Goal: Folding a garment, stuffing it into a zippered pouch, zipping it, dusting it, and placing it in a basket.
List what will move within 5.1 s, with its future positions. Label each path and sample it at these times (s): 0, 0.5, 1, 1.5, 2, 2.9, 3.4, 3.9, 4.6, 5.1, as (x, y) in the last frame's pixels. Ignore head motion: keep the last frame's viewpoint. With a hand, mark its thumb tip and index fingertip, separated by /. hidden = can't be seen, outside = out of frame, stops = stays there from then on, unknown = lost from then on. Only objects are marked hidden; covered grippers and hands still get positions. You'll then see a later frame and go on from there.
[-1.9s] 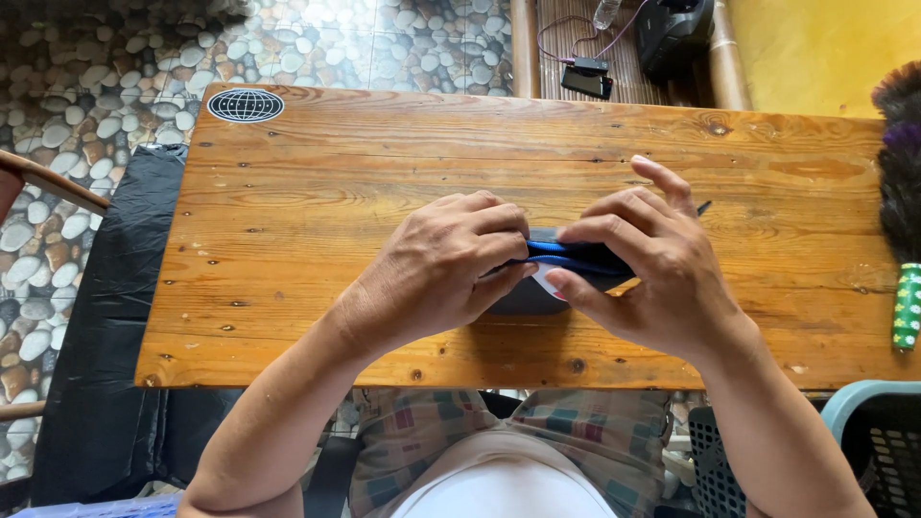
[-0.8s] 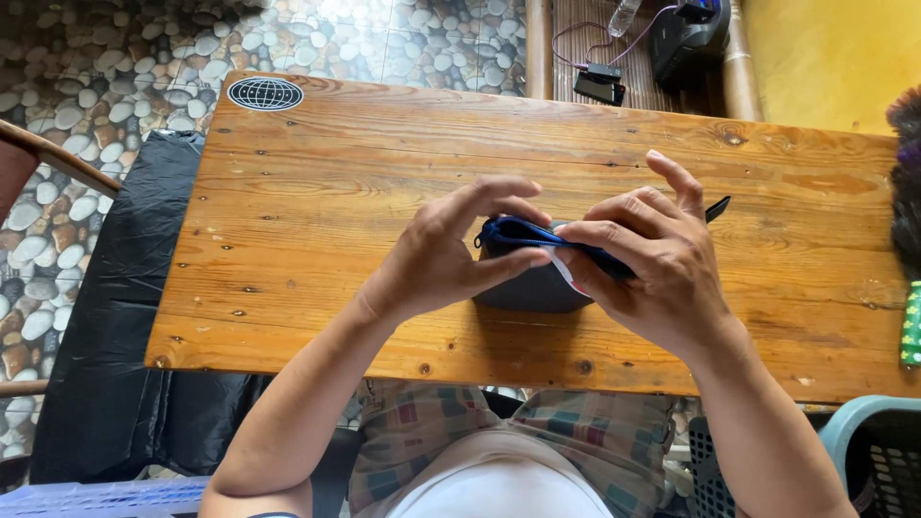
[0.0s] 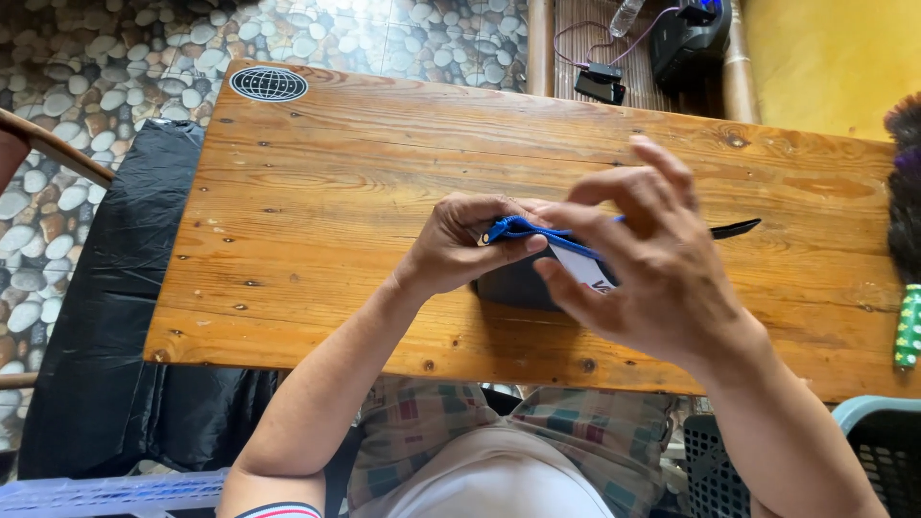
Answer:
black zippered pouch with VISION logo: (547, 265) (500, 291) (642, 235) (630, 237) (551, 258) (599, 265) (602, 261) (614, 254) (615, 263) (603, 270)
left hand: (536, 249)/(543, 234) (504, 244)/(471, 251) (520, 253)/(508, 258) (515, 242)/(511, 247) (528, 237)/(545, 207) (603, 268)/(603, 241) (599, 274)/(582, 260) (620, 267)/(610, 240) (607, 245)/(588, 258) (607, 253)/(617, 214)
right hand: (533, 265)/(537, 212) (482, 252)/(483, 228) (483, 252)/(499, 240) (511, 225)/(500, 219) (583, 214)/(598, 199) (615, 285)/(624, 238) (615, 280)/(634, 235) (613, 270)/(625, 241) (629, 261)/(644, 202) (622, 270)/(622, 221)

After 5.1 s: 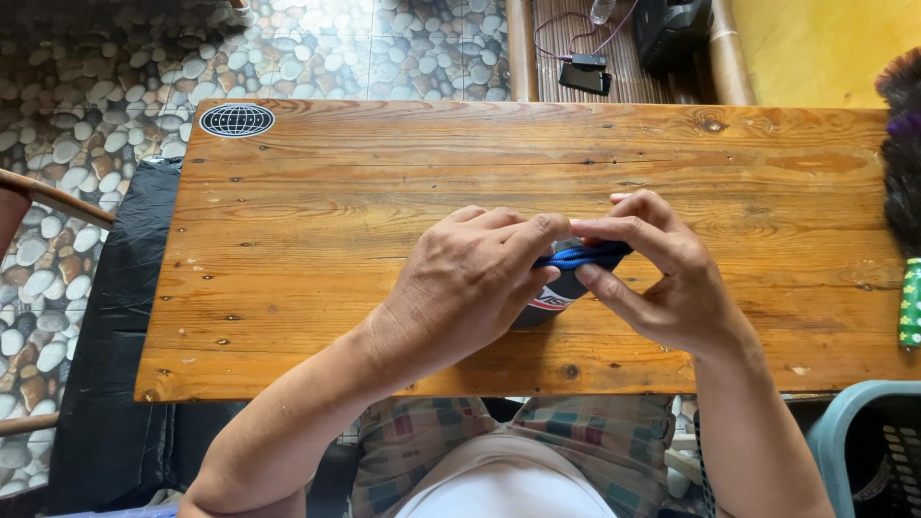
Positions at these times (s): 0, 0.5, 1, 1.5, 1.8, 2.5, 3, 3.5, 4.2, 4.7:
black zippered pouch with VISION logo: (558, 285) (554, 284) (521, 285) (538, 288) (542, 292) (525, 294) (539, 251) (558, 211) (559, 207) (563, 202)
left hand: (558, 268)/(562, 229) (556, 283)/(554, 233) (490, 248)/(482, 252) (485, 245)/(504, 241) (496, 244)/(518, 247) (567, 233)/(582, 243) (553, 178)/(533, 119) (550, 237)/(528, 173) (541, 262)/(502, 156) (534, 249)/(479, 165)
right hand: (581, 281)/(575, 232) (568, 269)/(565, 248) (566, 271)/(564, 248) (567, 269)/(566, 245) (563, 270)/(567, 246) (564, 268)/(570, 223) (592, 207)/(600, 204) (585, 215)/(598, 169) (650, 191)/(657, 149) (880, 247)/(901, 250)

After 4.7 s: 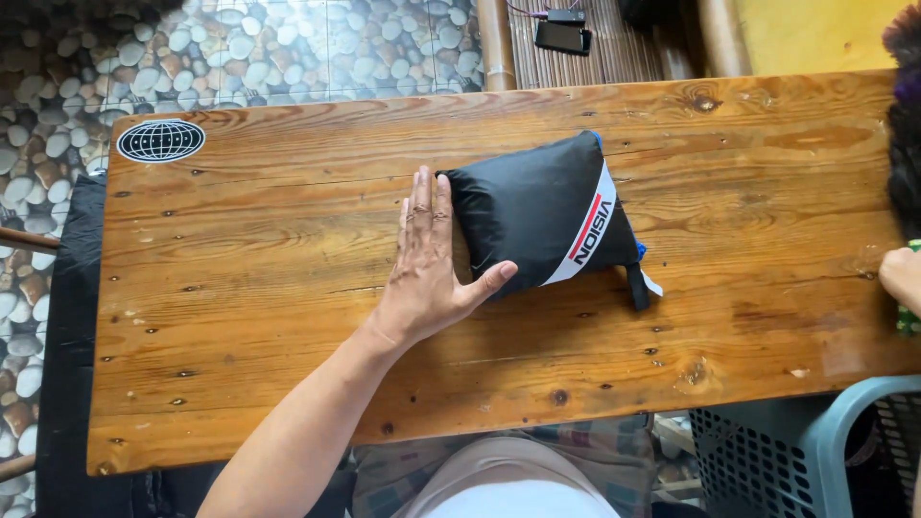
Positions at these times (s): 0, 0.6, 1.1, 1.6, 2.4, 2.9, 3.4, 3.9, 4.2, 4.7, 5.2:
black zippered pouch with VISION logo: (538, 216) (521, 218) (536, 215) (513, 187) (562, 207) (560, 192) (543, 205) (531, 210) (541, 210) (562, 189) (531, 212)
feather duster with green handle: (907, 158) (598, 211) (685, 141) (676, 94) (719, 181) (566, 253) (657, 211) (663, 204) (672, 210) (538, 276) (655, 222)
left hand: (510, 271)/(442, 179) (497, 269)/(453, 217) (500, 255)/(452, 190) (504, 191)/(462, 152) (525, 302)/(535, 230) (495, 253)/(476, 194) (496, 240)/(473, 207) (456, 202)/(446, 161) (514, 239)/(495, 170) (455, 216)/(438, 176) (482, 184)/(458, 150)
right hand: (878, 218)/(900, 219) (698, 358)/(689, 301) (681, 218)/(703, 243) (583, 190)/(619, 176) (674, 352)/(695, 293) (633, 396)/(636, 338) (669, 373)/(680, 317) (702, 381)/(713, 326) (704, 381)/(712, 322) (651, 417)/(644, 360) (714, 357)/(720, 307)

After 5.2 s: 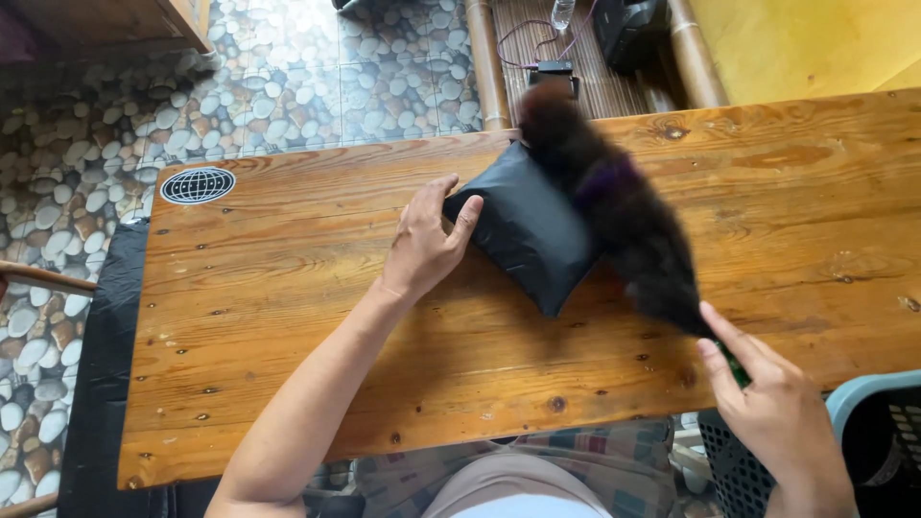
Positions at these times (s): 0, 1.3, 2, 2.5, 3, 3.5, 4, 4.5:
black zippered pouch with VISION logo: (524, 229) (500, 265) (488, 233) (492, 226) (482, 237) (481, 215) (483, 238) (501, 239)
feather duster with green handle: (630, 227) (605, 225) (614, 208) (543, 253) (642, 190) (516, 270) (786, 159) (807, 168)
left hand: (478, 206)/(457, 179) (457, 288)/(429, 194) (419, 291)/(448, 260) (440, 287)/(435, 254) (432, 272)/(426, 252) (430, 273)/(404, 219) (433, 248)/(404, 217) (464, 215)/(401, 187)
right hand: (705, 355)/(706, 308) (711, 358)/(702, 316) (681, 355)/(680, 306) (666, 343)/(659, 293) (693, 333)/(695, 290) (657, 336)/(647, 291) (807, 256)/(820, 236) (645, 230)/(641, 218)

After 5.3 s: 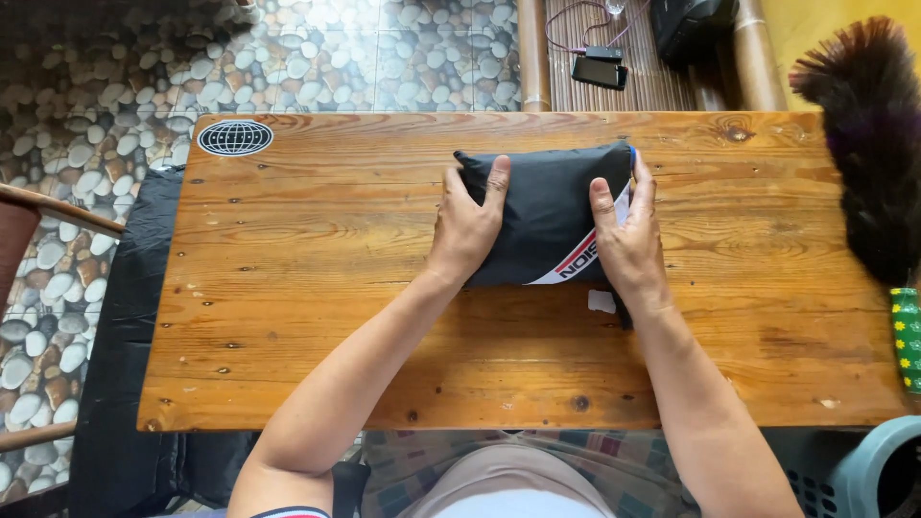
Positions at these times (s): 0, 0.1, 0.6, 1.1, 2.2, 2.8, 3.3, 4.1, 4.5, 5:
black zippered pouch with VISION logo: (544, 216) (550, 215) (549, 214) (543, 215) (542, 221) (546, 214) (546, 213) (524, 211) (520, 207) (535, 193)
feather duster with green handle: (878, 187) (878, 187) (878, 187) (878, 187) (878, 187) (878, 187) (878, 187) (880, 180) (837, 181) (512, 273)
left hand: (508, 156)/(471, 165) (528, 181)/(470, 134) (553, 216)/(509, 161) (554, 216)/(510, 166) (544, 215)/(506, 157) (497, 185)/(457, 151) (511, 186)/(491, 189) (474, 168)/(477, 180) (453, 160)/(474, 174) (454, 159)/(462, 187)
right hand: (595, 172)/(634, 144) (596, 175)/(638, 140) (584, 186)/(627, 151) (577, 191)/(599, 147) (575, 196)/(606, 149) (593, 198)/(608, 178) (593, 197)/(604, 179) (842, 242)/(905, 235) (800, 276)/(800, 277) (615, 410)/(606, 350)

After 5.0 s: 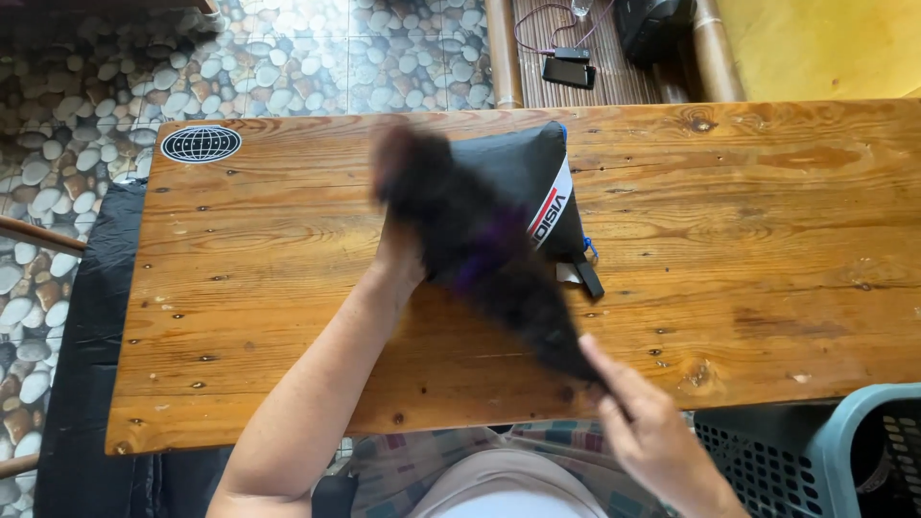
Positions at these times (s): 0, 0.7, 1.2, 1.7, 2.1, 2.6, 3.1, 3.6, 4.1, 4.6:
black zippered pouch with VISION logo: (515, 187) (498, 206) (571, 272) (531, 256) (534, 252) (531, 250) (509, 219) (475, 235) (492, 211) (669, 240)
feather duster with green handle: (497, 266) (555, 241) (732, 232) (617, 238) (641, 202) (832, 157) (858, 194) stops
left hand: (433, 155)/(442, 184) (470, 179)/(455, 158) (504, 292)/(531, 287) (451, 290)/(505, 289) (465, 300)/(520, 270) (461, 294)/(509, 252) (461, 245)/(442, 205) (412, 202)/(416, 217) (420, 200)/(431, 190) (574, 222)/(580, 216)
right hand: (605, 398)/(592, 339) (652, 391)/(652, 333) (749, 368)/(755, 325) (680, 394)/(679, 329) (697, 335)/(705, 278) (877, 262)/(893, 249) (587, 249)/(588, 173) (531, 235)/(532, 198) (580, 225)/(562, 192) (789, 256)/(743, 223)

